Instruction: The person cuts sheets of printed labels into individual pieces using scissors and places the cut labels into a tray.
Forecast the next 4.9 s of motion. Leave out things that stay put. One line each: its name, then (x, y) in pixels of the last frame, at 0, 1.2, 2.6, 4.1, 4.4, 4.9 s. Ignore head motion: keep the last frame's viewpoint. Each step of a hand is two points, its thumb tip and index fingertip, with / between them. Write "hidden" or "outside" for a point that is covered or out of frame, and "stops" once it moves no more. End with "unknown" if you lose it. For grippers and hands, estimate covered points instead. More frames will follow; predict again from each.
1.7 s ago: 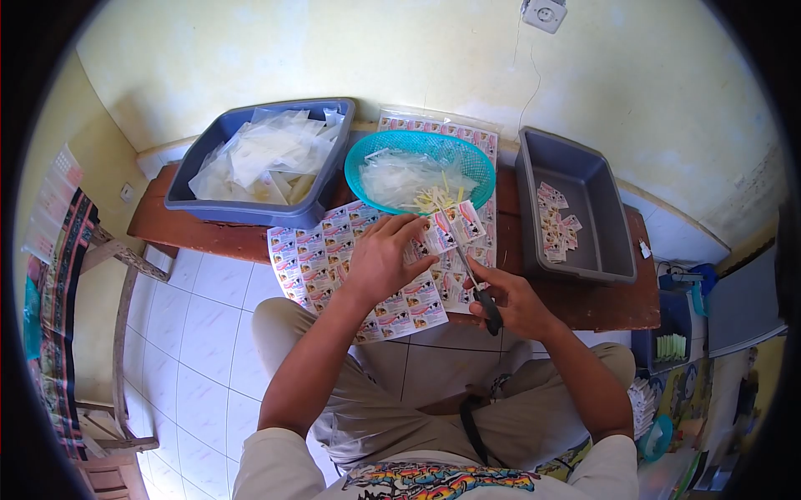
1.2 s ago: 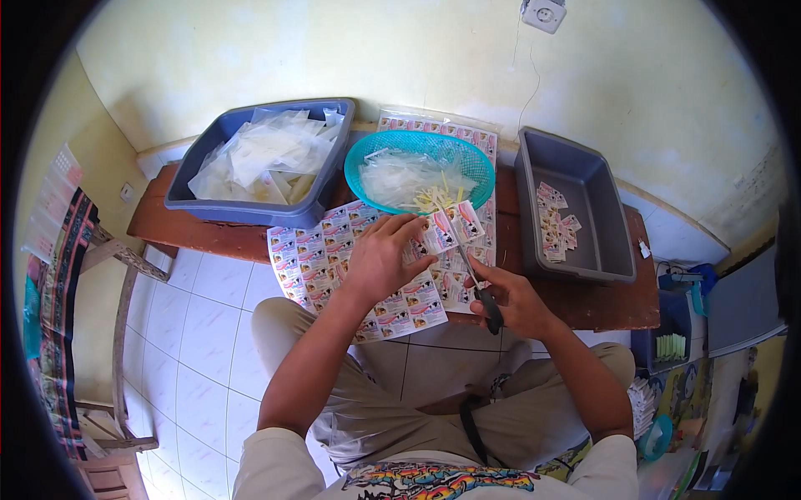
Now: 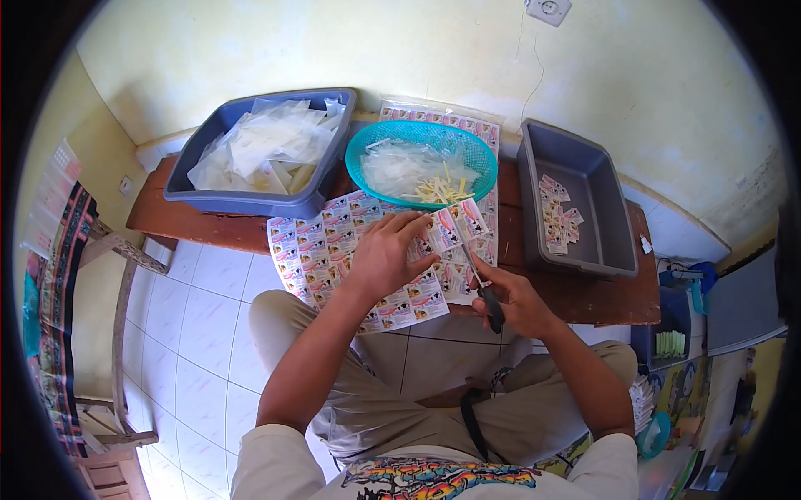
black-handled scissors: (482, 286) (473, 289) (472, 284) (470, 279) (467, 277) (459, 272)
small pink printed label piece: (469, 219) (462, 230) (468, 235) (468, 244) stops
small pink printed label piece: (442, 230) (436, 240) (441, 244) (437, 247) (434, 247) (423, 244)
left hand: (431, 257)/(427, 218) (429, 265)/(424, 230) (432, 269)/(431, 234) (427, 269)/(427, 236) (425, 268)/(425, 237) (411, 263)/(410, 233)

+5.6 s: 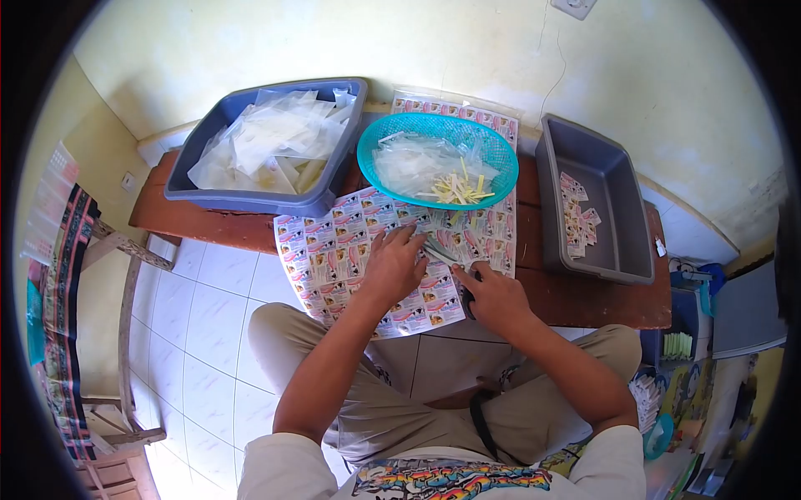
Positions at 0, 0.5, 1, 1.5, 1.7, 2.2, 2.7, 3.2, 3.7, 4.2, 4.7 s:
black-handled scissors: (459, 275) (468, 281) (477, 286) (477, 286) (477, 286) (477, 286) (474, 286) (471, 280) (494, 273) (530, 261) (508, 235)
small pink printed label piece: (484, 249) (484, 249) (480, 244) (482, 236) (481, 232) (469, 234) (453, 235) (460, 235) (458, 217) (475, 186) (472, 169)
left hand: (423, 261)/(423, 234) (446, 268)/(448, 240) (450, 269)/(467, 255) (468, 268)/(474, 233) (473, 269)/(476, 226) (460, 262)/(459, 223) (448, 262)/(443, 241) (454, 259)/(450, 244) (453, 243)/(447, 228) (466, 213)/(464, 195) (463, 196)/(466, 170)
right hand: (475, 300)/(456, 270) (477, 294)/(467, 262) (478, 258)/(488, 244) (487, 247)/(491, 242) (486, 246)/(488, 243) (486, 243)/(483, 236) (480, 296)/(479, 262) (475, 306)/(469, 261) (501, 302)/(497, 249) (510, 291)/(522, 235) (493, 261)/(495, 207)

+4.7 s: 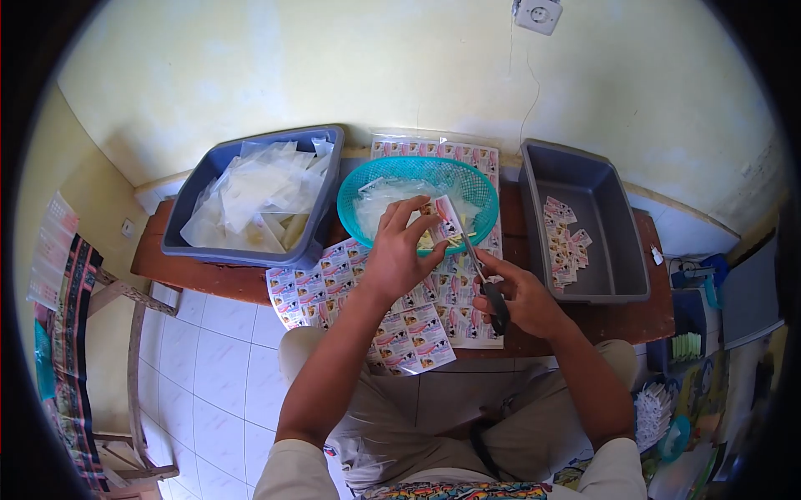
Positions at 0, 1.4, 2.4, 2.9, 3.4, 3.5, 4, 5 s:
right hand: (471, 308)/(472, 252) (466, 301)/(467, 250) (456, 306)/(461, 250) stops

